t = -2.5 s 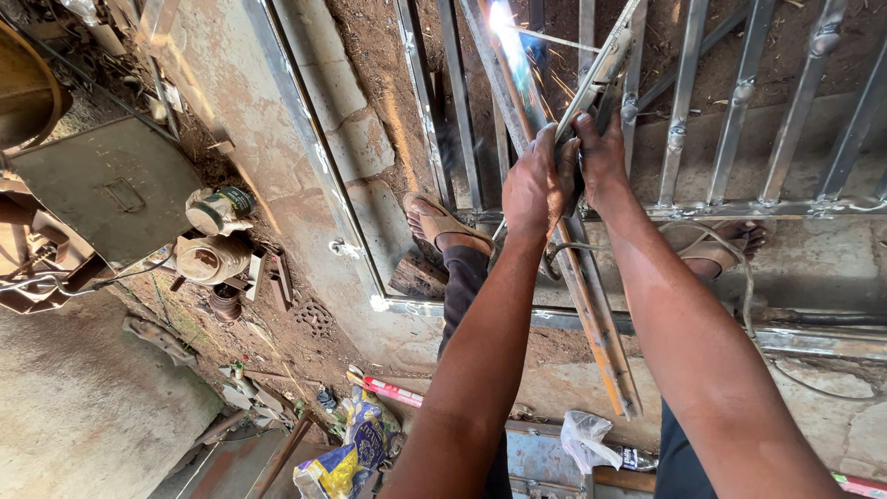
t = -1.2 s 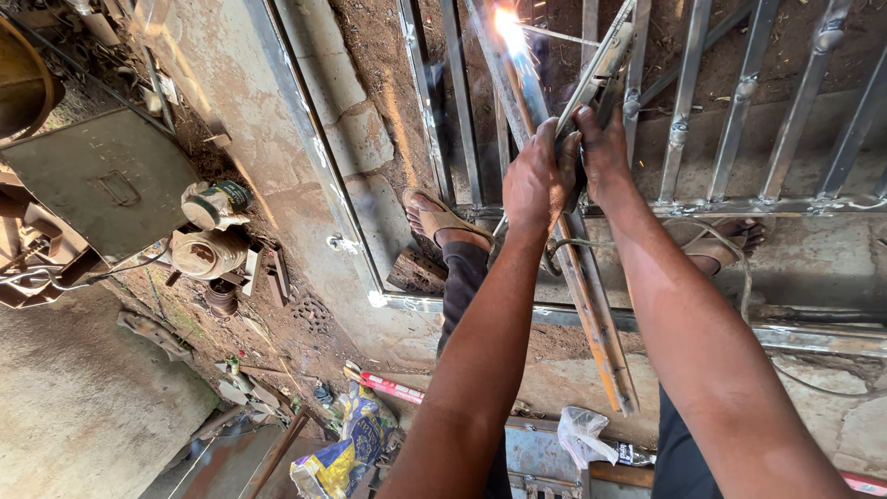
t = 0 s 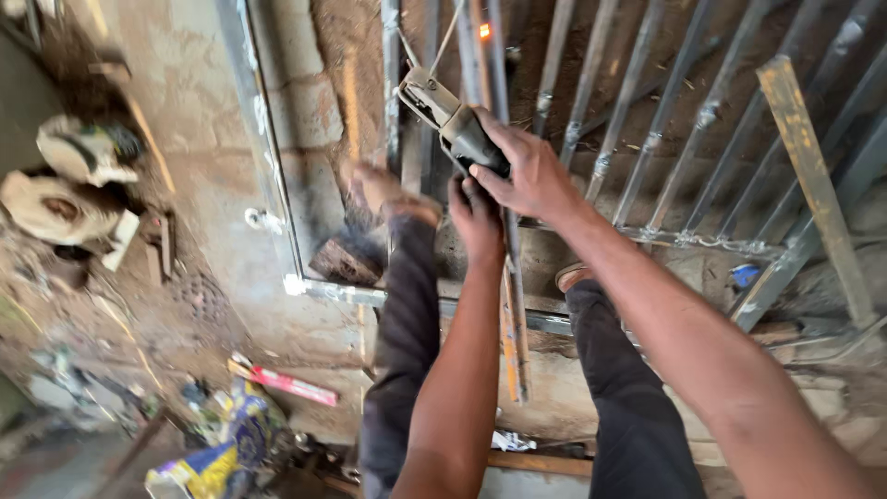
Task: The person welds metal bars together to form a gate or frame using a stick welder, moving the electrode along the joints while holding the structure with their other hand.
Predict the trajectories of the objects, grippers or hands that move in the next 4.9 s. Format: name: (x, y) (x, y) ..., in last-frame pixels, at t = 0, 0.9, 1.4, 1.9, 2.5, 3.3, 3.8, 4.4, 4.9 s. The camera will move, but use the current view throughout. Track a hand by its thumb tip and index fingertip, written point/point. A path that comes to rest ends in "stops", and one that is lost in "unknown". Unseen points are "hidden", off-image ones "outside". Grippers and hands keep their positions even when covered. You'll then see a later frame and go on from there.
welding electrode holder with rod: (455, 122) (410, 13) (408, 15) (404, 14) (398, 9) (398, 6) (402, 3) (400, 1) outside
bundle of spare welding rods: (441, 139) (491, 128) (479, 101) (466, 121) (454, 116) (465, 125) (468, 124) (455, 74) (443, 27)
left hand: (470, 174)/(475, 168) (473, 85)/(494, 83) (460, 82)/(494, 85) (442, 74)/(483, 89) (428, 60)/(472, 83) (447, 74)/(475, 92) (451, 74)/(474, 95) (447, 71)/(473, 93) (454, 66)/(446, 66)
right hand: (473, 171)/(479, 103) (430, 67)/outside (428, 68)/outside (419, 61)/outside (413, 58)/outside (411, 53)/outside (412, 50)/outside (411, 48)/outside (409, 17)/outside

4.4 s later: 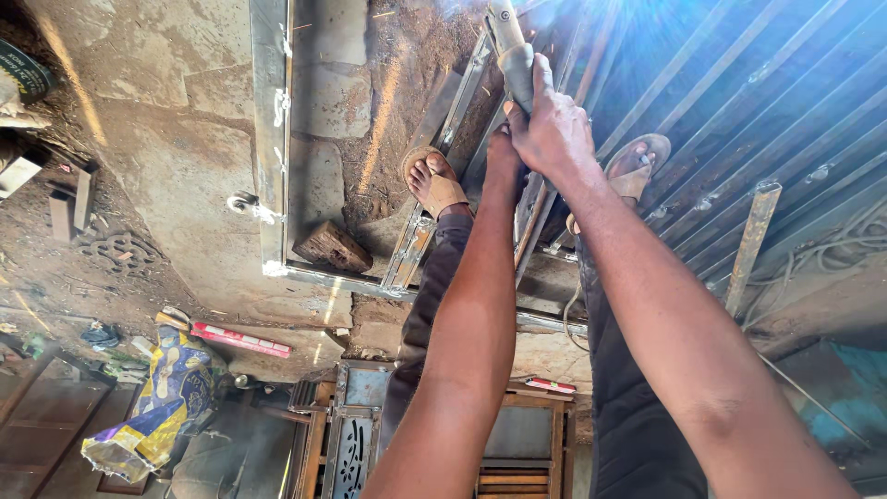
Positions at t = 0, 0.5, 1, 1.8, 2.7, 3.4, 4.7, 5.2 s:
welding electrode holder with rod: (511, 53) (568, 54) (742, 5) outside outside outside outside outside
bundle of spare welding rods: (524, 118) (533, 73) outside outside outside outside outside outside
left hand: (514, 106)/(524, 123) (539, 126)/(521, 111) (745, 40)/(717, 4) (681, 32)/(652, 18) (746, 15)/outside (711, 27)/outside (711, 24)/(685, 5) (701, 23)/(671, 3)
right hand: (511, 111)/(550, 51) (547, 118)/(589, 67) (737, 29)/(721, 12) outside outside outside outside outside

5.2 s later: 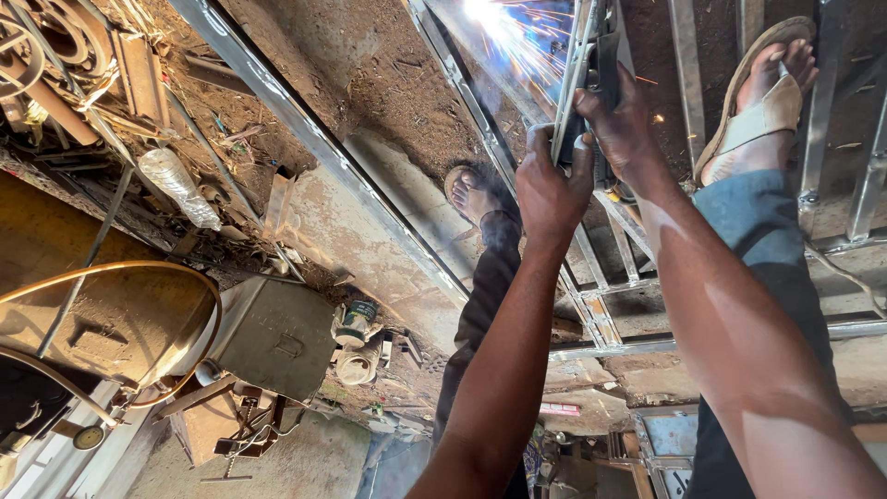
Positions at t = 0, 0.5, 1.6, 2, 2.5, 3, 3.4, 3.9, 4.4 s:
welding electrode holder with rod: (604, 67) (603, 67) (603, 65) (602, 63) (510, 128) (500, 165) (484, 173) (486, 168) (490, 165)
bundle of spare welding rods: (568, 91) (566, 93) (566, 91) (565, 90) (489, 159) (521, 182) (533, 190) (538, 189) (541, 184)
left hand: (589, 136)/(561, 135) (584, 139)/(560, 138) (583, 137)/(559, 141) (586, 136)/(558, 140) (533, 195)/(520, 179) (543, 195)/(550, 182) (543, 189)/(554, 183) (545, 189)/(564, 182) (549, 189)/(559, 178)
right hand: (577, 97)/(586, 67) (572, 98)/(583, 64) (572, 99)/(581, 68) (573, 97)/(578, 69) (517, 177)/(539, 112) (528, 210)/(524, 158) (517, 209)/(506, 161) (517, 208)/(511, 160) (518, 207)/(517, 160)

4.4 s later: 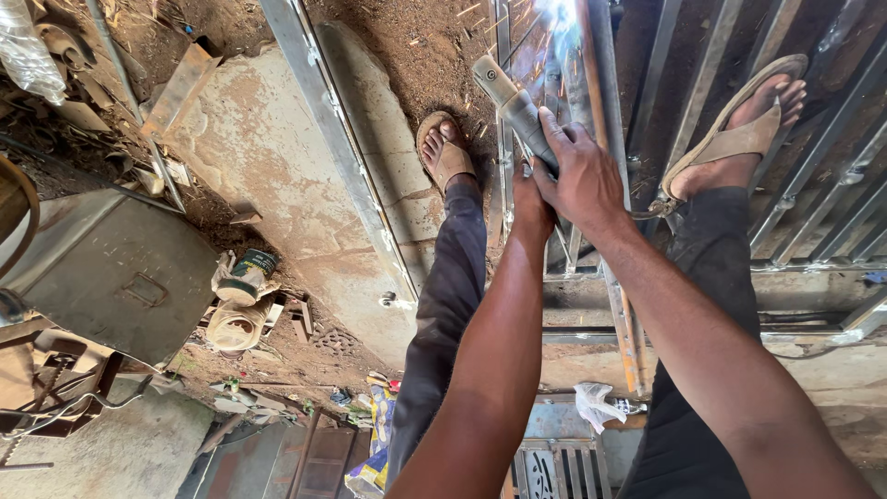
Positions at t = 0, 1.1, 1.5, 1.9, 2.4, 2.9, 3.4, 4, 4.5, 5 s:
welding electrode holder with rod: (516, 108) (519, 108) (521, 107) (521, 106) (508, 113) outside outside outside outside outside
bundle of spare welding rods: (524, 155) (526, 151) (528, 151) (528, 151) (520, 155) outside (479, 2) outside outside outside
left hand: (534, 161)/(542, 153) (541, 155)/(555, 150) (542, 155)/(556, 149) (547, 157)/(548, 149) (539, 168)/(528, 153) (448, 40)/(449, 30) (522, 15)/outside outside outside outside
right hand: (533, 163)/(548, 109) (539, 161)/(554, 106) (540, 160)/(557, 105) (540, 160)/(557, 104) (526, 172)/(544, 111) outside outside outside outside outside

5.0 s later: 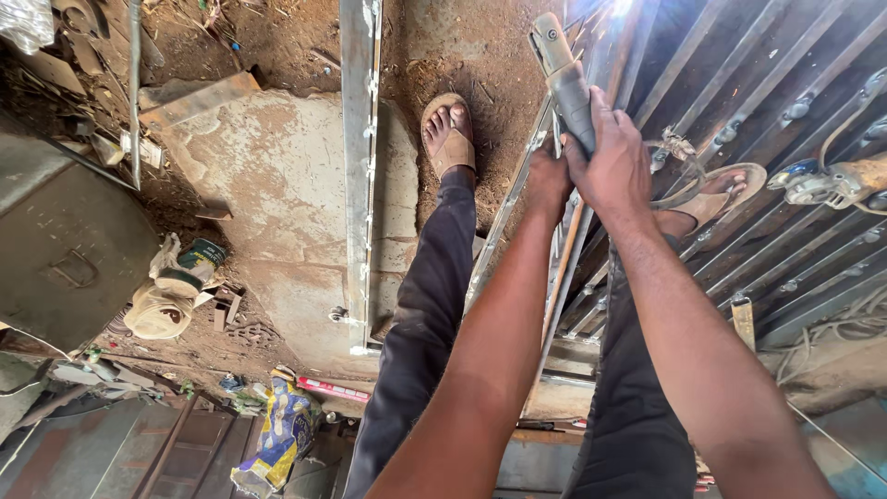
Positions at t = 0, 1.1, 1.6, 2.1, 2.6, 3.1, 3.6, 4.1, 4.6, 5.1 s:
welding electrode holder with rod: (564, 78) (566, 77) (567, 80) (568, 76) (570, 76) (576, 78) (668, 75) (674, 63) (672, 64) (662, 62)
bundle of spare welding rods: (557, 132) (555, 129) (556, 131) (558, 133) (559, 133) (559, 133) (597, 100) (681, 59) (674, 57) (668, 57)
left hand: (566, 151)/(553, 139) (569, 142)/(551, 133) (568, 144)/(558, 137) (570, 147)/(555, 136) (573, 148)/(551, 139) (573, 154)/(549, 139) (608, 156)/(599, 146) (690, 90)/(667, 62) (684, 85)/(657, 78) (680, 89)/(653, 79)
right hand: (566, 140)/(601, 83) (565, 135)/(600, 82) (567, 137)/(601, 83) (567, 139)/(604, 84) (568, 138)/(605, 84) (576, 138)/(609, 84) (654, 137)/(667, 107) (693, 72)/(651, 61) (695, 52)/(645, 42) (682, 50)/(644, 43)

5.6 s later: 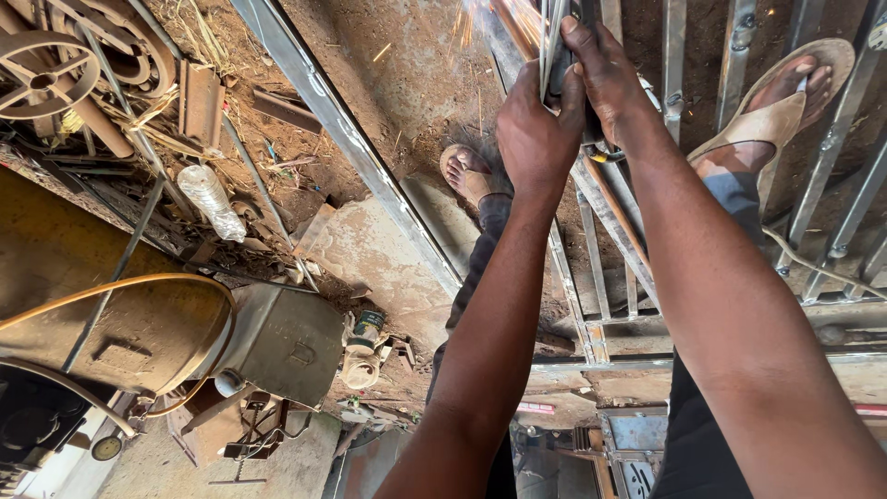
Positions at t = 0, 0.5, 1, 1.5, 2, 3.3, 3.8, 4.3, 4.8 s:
welding electrode holder with rod: (579, 35) (579, 37) (577, 38) (574, 40) (574, 40) outside outside outside outside
bundle of spare welding rods: (549, 49) (549, 51) (547, 52) (544, 53) (542, 58) (418, 13) outside outside (498, 3)
left hand: (577, 71)/(548, 71) (574, 73)/(544, 69) (572, 74)/(552, 74) (567, 76)/(548, 76) (566, 78)/(548, 82) (484, 47)/(489, 39) (530, 2)/(543, 13) (542, 8)/(570, 23) (524, 24)/(541, 25)
right hand: (571, 25)/(563, 28) (572, 29)/(565, 27) (569, 31)/(560, 30) (567, 34)/(561, 26) (561, 34)/(556, 38) (424, 28)/outside outside (425, 4)/outside (435, 0)/outside

